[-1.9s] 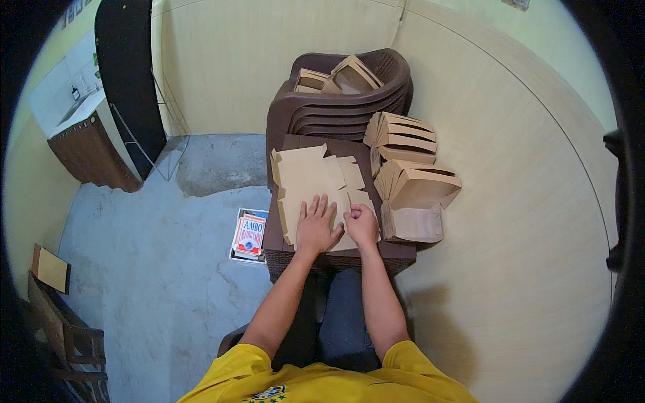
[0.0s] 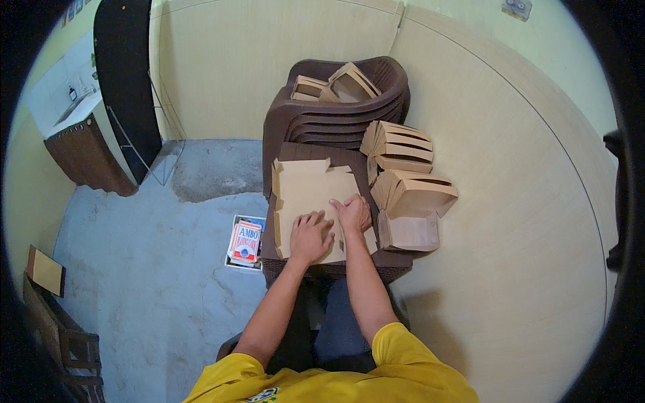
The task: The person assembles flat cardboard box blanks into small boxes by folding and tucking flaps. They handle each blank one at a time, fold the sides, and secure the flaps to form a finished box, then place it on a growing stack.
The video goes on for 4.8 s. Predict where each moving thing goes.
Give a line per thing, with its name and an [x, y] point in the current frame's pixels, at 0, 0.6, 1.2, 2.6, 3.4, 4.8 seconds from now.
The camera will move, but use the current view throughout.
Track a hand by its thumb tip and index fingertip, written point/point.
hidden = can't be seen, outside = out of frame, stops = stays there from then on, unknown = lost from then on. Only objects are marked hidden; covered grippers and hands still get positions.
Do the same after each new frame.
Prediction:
left hand: [332, 235]/[330, 222] [331, 225]/[314, 197] [331, 223]/[322, 207] [326, 206]/[320, 185] [314, 196]/[315, 190] [329, 222]/[317, 226]
right hand: [333, 203]/[347, 206] [332, 210]/[345, 209] [332, 213]/[342, 215] [333, 195]/[342, 186] [331, 196]/[331, 193] [353, 223]/[353, 207]

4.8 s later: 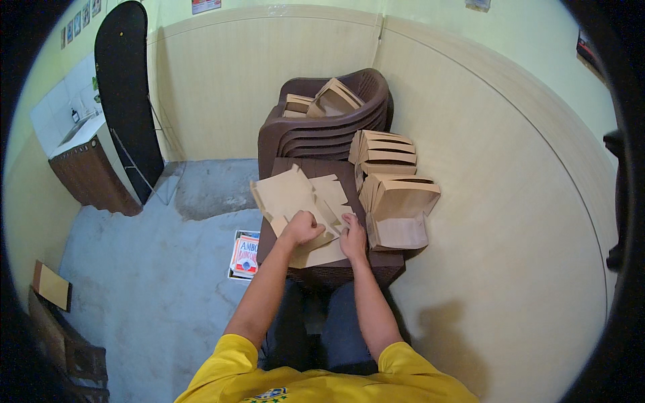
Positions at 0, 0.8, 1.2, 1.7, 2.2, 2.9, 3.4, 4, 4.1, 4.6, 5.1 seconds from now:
brown cardboard box blank: [296, 207] [294, 210] [293, 216] [292, 221] [293, 225] [289, 225] [291, 221] [291, 219] [291, 218] [285, 230] [281, 209]
left hand: [321, 228]/[310, 233] [331, 239]/[324, 236] [316, 241]/[317, 237] [315, 250]/[315, 246] [313, 257]/[314, 252] [311, 258]/[312, 256] [310, 259]/[313, 257] [319, 255]/[318, 251] [320, 255]/[320, 252] [319, 252]/[318, 243] [292, 234]/[296, 219]
right hand: [345, 229]/[343, 214] [331, 227]/[331, 224] [324, 235]/[327, 224] [324, 242]/[326, 230] [322, 246]/[326, 234] [317, 254]/[319, 242] [318, 255]/[321, 242] [323, 254]/[323, 251] [324, 256]/[324, 251] [324, 257]/[323, 245] [329, 246]/[336, 238]

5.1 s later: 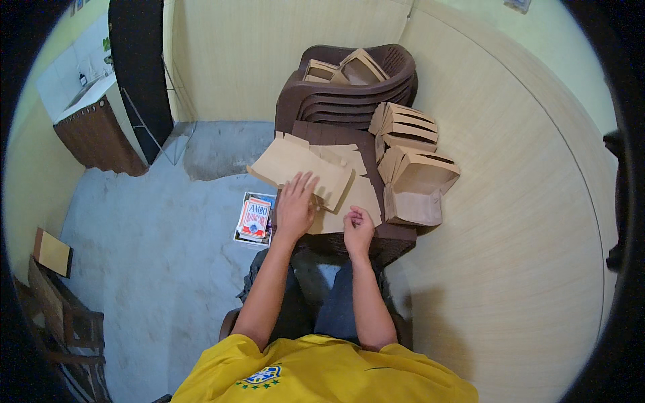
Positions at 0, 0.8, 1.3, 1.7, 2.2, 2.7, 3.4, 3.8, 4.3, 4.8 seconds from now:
brown cardboard box blank: [300, 171] [293, 243] [283, 234] [285, 233] [291, 232] [292, 236] [296, 243] [295, 253] [305, 253] [306, 254]
left hand: [309, 198]/[315, 183] [341, 230]/[339, 225] [346, 208]/[340, 210] [346, 217]/[348, 214] [343, 218]/[344, 215] [341, 216]/[342, 215] [338, 221]/[341, 218] [341, 243]/[340, 230] [345, 256]/[347, 242] [344, 255]/[346, 250]
right hand: [344, 214]/[351, 207] [343, 209]/[344, 206] [342, 225]/[350, 209] [346, 228]/[346, 229] [351, 223]/[361, 214] [346, 224]/[359, 214] [344, 225]/[356, 217] [343, 238]/[349, 229] [345, 250]/[348, 238] [350, 258]/[356, 248]

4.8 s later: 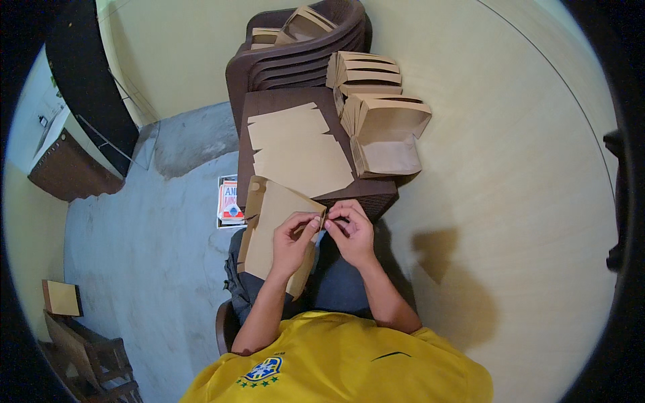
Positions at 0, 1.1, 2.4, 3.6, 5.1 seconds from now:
brown cardboard box blank: [276, 232] [276, 226] [277, 182] [276, 200] [288, 213]
left hand: [316, 224]/[319, 218] [322, 238]/[330, 223] [306, 178]/[305, 187] [317, 213]/[315, 210] [327, 220]/[323, 212]
right hand: [325, 226]/[329, 215] [353, 213]/[351, 202] [332, 230]/[316, 210] [324, 212]/[323, 215] [337, 215]/[334, 217]

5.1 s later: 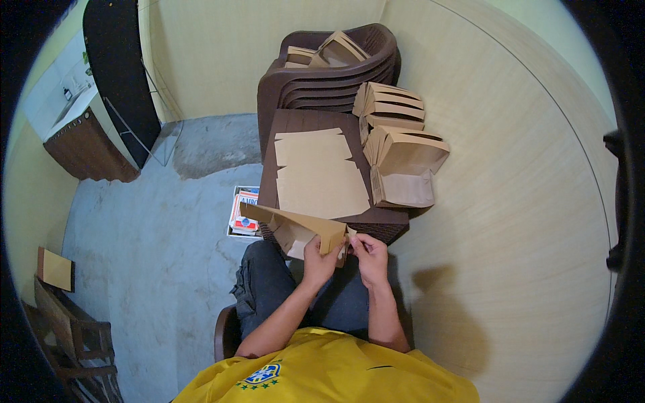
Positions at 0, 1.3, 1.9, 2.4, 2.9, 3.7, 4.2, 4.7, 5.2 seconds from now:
brown cardboard box blank: [304, 230] [341, 222] [328, 224] [324, 236] [325, 246] [336, 221] [340, 232] [326, 237] [327, 239]
left hand: [341, 241]/[338, 234] [303, 234]/[297, 216] [299, 243]/[295, 217] [296, 241]/[296, 229] [296, 240]/[297, 225] [292, 231]/[296, 217] [287, 222]/[301, 217] [294, 238]/[295, 227] [295, 237]/[282, 222]
right hand: [350, 238]/[347, 239] [362, 239]/[359, 226] [356, 232]/[352, 223] [352, 237]/[349, 226] [348, 242]/[351, 230] [368, 238]/[359, 222] [380, 235]/[365, 222] [353, 240]/[354, 230] [351, 242]/[358, 223]

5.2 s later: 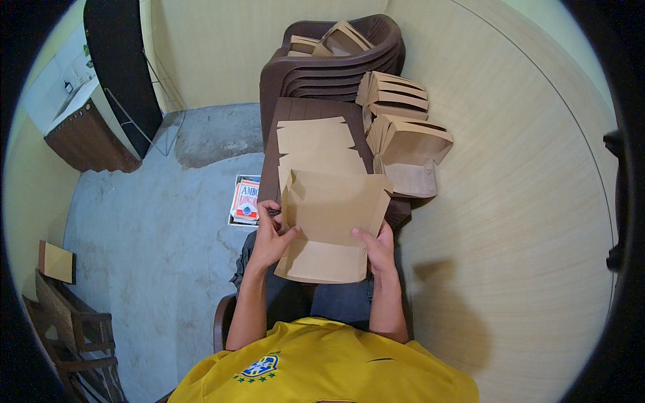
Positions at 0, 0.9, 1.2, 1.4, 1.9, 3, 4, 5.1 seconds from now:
brown cardboard box blank: [329, 228] [330, 221] [334, 225] [334, 224] [328, 224] [344, 207] [352, 208] [343, 214]
left hand: [296, 225]/[283, 210] [309, 234]/[309, 208] [313, 236]/[314, 209] [313, 235]/[314, 210] [308, 230]/[309, 206] [320, 250]/[319, 211] [326, 239]/[326, 226] [312, 230]/[309, 231]
right hand: [353, 231]/[361, 212] [348, 235]/[368, 202] [349, 239]/[366, 199] [346, 240]/[348, 217] [353, 228]/[349, 222] [329, 228]/[342, 210] [350, 215]/[348, 214] [320, 238]/[322, 222]

